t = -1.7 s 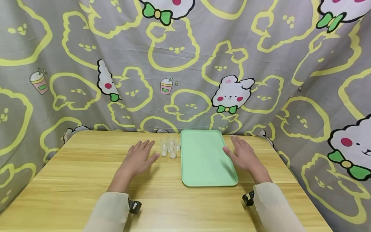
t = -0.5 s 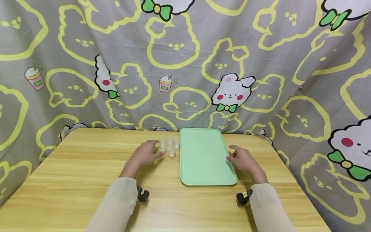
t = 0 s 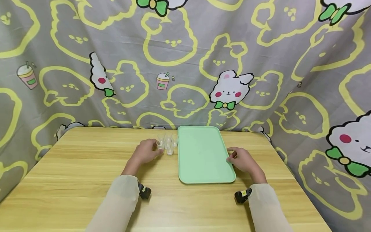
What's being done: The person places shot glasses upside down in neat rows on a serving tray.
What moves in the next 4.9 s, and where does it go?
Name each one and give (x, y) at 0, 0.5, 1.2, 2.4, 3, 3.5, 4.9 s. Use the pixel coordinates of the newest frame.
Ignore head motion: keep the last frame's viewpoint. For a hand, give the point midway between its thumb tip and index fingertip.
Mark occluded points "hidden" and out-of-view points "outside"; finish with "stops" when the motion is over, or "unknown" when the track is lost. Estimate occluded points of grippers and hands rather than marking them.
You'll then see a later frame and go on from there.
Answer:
clear shot glass: (160, 146) (160, 147) (159, 146) (163, 127) (181, 120) (196, 124) (214, 138)
left hand: (160, 149) (160, 150) (160, 149) (165, 130) (183, 122) (199, 125) (218, 136)

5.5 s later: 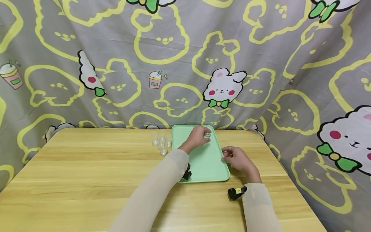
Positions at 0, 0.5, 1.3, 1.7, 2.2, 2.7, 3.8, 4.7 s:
left hand: (212, 136) (211, 136) (208, 130) (194, 124) (169, 123) (154, 131) (153, 139) (155, 142)

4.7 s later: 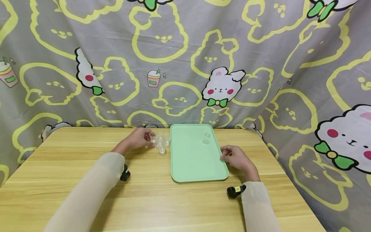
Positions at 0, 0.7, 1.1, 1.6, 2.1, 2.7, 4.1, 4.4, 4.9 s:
clear shot glass: (153, 139) (153, 138) (152, 137) (151, 129) (155, 121) (163, 119) (191, 126) (194, 130) (197, 135)
left hand: (154, 141) (155, 141) (154, 141) (152, 133) (156, 124) (166, 122) (194, 126) (197, 128) (200, 134)

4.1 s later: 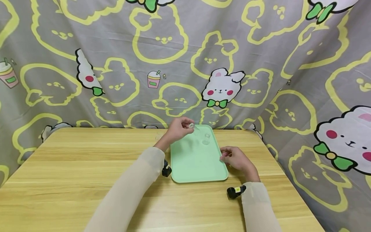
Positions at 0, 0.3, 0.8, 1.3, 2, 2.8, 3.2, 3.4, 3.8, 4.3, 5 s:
clear shot glass: (191, 127) (194, 130) (197, 135) (198, 138) stops
left hand: (194, 127) (197, 129) (200, 135) (201, 136) (202, 136) (191, 125) (177, 122) (170, 122) (161, 123) (154, 130) (156, 134)

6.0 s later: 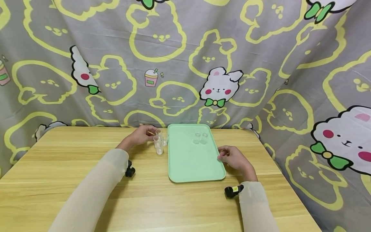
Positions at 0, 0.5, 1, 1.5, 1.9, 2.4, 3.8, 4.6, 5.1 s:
clear shot glass: (157, 136) (156, 134) (153, 127) (151, 121) (153, 118) (158, 116) (181, 127) (187, 135) (188, 137)
left hand: (158, 135) (156, 134) (154, 125) (153, 119) (155, 115) (160, 116) (187, 126) (191, 134) (192, 136)

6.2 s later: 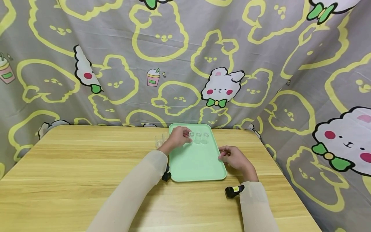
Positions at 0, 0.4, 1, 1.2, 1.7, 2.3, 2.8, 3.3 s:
left hand: (192, 137) (192, 136) (189, 129) (186, 127) (173, 124) (155, 129) (151, 136) (155, 139)

